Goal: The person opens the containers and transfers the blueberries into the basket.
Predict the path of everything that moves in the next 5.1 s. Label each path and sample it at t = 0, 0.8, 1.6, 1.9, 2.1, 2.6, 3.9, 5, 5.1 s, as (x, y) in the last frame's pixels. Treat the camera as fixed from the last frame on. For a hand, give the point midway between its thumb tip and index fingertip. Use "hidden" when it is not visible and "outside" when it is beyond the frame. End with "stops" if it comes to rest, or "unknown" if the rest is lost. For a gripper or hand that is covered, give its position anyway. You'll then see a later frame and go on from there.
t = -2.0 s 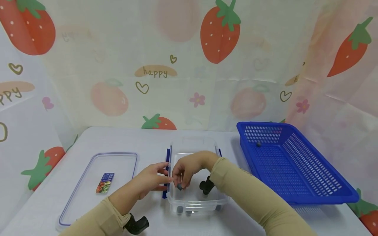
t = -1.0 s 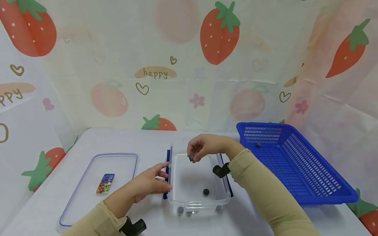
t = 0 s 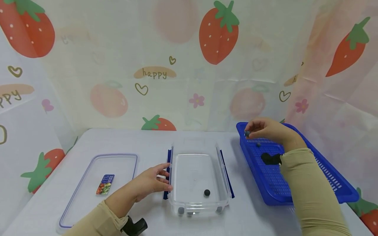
blueberry: (247, 134) (261, 151) (261, 158) (257, 158) (257, 158) hidden hidden hidden hidden
right hand: (241, 133) (255, 150) (255, 155) (256, 153) (255, 149) (243, 136) (181, 182) (185, 198) (186, 199)

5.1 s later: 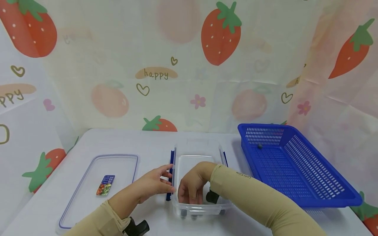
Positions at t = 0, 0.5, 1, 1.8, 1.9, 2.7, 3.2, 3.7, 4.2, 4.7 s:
blueberry: (193, 216) hidden hidden (191, 189) (191, 185) (212, 151) (245, 140) (263, 144) (265, 151) (265, 159)
right hand: (186, 200) (188, 199) (190, 200) (189, 183) (190, 181) (207, 150) (238, 140) (255, 143) (258, 150) (259, 156)

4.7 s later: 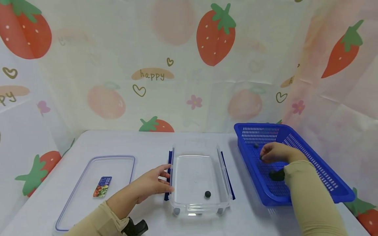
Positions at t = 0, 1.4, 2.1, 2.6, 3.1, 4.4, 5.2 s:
right hand: (255, 155) (244, 136) (200, 150) (181, 169) (177, 179) (180, 198) (180, 197)

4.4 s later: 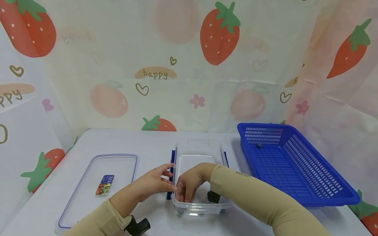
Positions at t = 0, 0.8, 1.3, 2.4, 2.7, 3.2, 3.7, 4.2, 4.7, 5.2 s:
blueberry: (180, 210) (182, 205) (185, 194) (196, 156) (204, 145) (227, 134) (247, 135) (260, 138) (263, 149) (264, 157)
right hand: (182, 198) (182, 196) (184, 189) (194, 155) (201, 145) (223, 135) (241, 134) (253, 137) (257, 150) (258, 156)

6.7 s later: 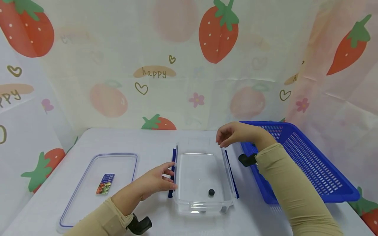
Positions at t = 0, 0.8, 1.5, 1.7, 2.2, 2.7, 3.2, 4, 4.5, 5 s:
blueberry: (203, 212) (203, 212) (203, 212) (203, 212) (203, 212) (200, 213) (196, 213) (194, 198) (197, 172) (223, 152)
right hand: (215, 144) (191, 171) (196, 193) (197, 194) (200, 197) (194, 196) (196, 198) (192, 194) (195, 170) (219, 152)

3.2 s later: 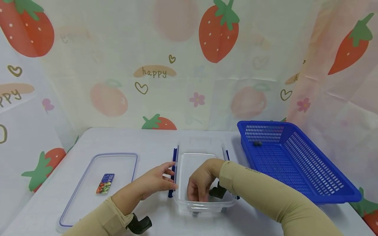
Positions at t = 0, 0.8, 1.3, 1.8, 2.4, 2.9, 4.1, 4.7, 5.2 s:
blueberry: (196, 213) (194, 199) (197, 172) (223, 152) (256, 144) (266, 154) hidden hidden (274, 150)
right hand: (196, 198) (191, 194) (195, 170) (219, 152) (248, 144) (259, 154) (254, 150) (221, 150) (202, 172)

